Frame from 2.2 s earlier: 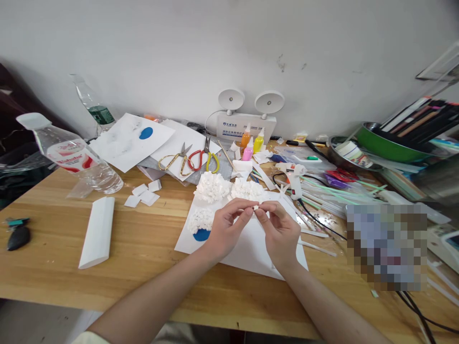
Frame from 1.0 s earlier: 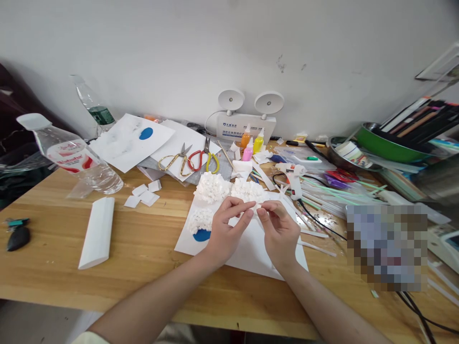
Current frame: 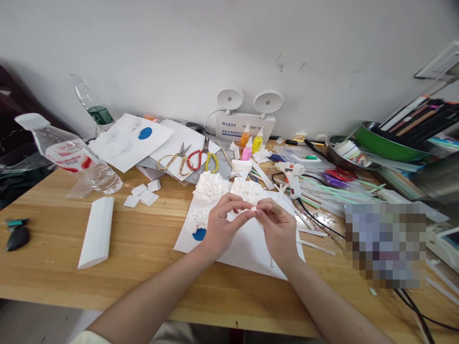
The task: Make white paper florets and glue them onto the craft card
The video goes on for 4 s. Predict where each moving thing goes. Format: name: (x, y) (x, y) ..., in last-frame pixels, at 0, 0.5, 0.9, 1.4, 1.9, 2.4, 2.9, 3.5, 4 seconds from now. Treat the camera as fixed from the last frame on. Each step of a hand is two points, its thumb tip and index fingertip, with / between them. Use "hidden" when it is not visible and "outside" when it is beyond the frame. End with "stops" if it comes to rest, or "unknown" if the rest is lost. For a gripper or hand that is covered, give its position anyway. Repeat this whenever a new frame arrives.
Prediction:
small white paper floret: (254, 208) (253, 208) (251, 207) (251, 209) (250, 206) (251, 205) (246, 201) (240, 195) (240, 193)
white hot glue gun: (292, 174) (292, 174) (292, 174) (292, 174) (292, 174) (292, 174) (293, 174) (325, 168) (303, 201)
left hand: (253, 212)/(255, 208) (254, 215)/(255, 207) (251, 210)/(253, 207) (249, 210)/(253, 207) (249, 209)/(251, 207) (250, 209)/(252, 207) (246, 204)/(247, 204) (241, 199)/(241, 203) (241, 198)/(241, 199)
right hand: (254, 210)/(256, 213) (254, 210)/(256, 213) (256, 209)/(253, 214) (255, 209)/(250, 214) (256, 210)/(250, 207) (255, 210)/(253, 211) (289, 185)/(301, 183) (305, 175)/(305, 179) (285, 212)/(285, 222)

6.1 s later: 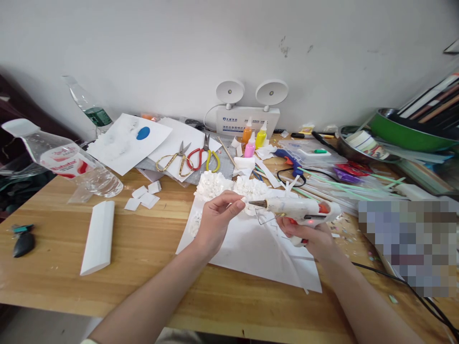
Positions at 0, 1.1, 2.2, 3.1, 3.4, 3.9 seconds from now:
small white paper floret: (245, 199) (238, 193) (213, 183) (203, 233) stops
white hot glue gun: (300, 209) (307, 195) (299, 173) stops
left hand: (245, 202)/(245, 204) (238, 198)/(239, 196) (212, 189)/(214, 185) (198, 237)/(203, 241) stops
right hand: (285, 224)/(293, 231) (287, 201)/(285, 199) (302, 184)/(312, 176) (333, 189)/(332, 180) stops

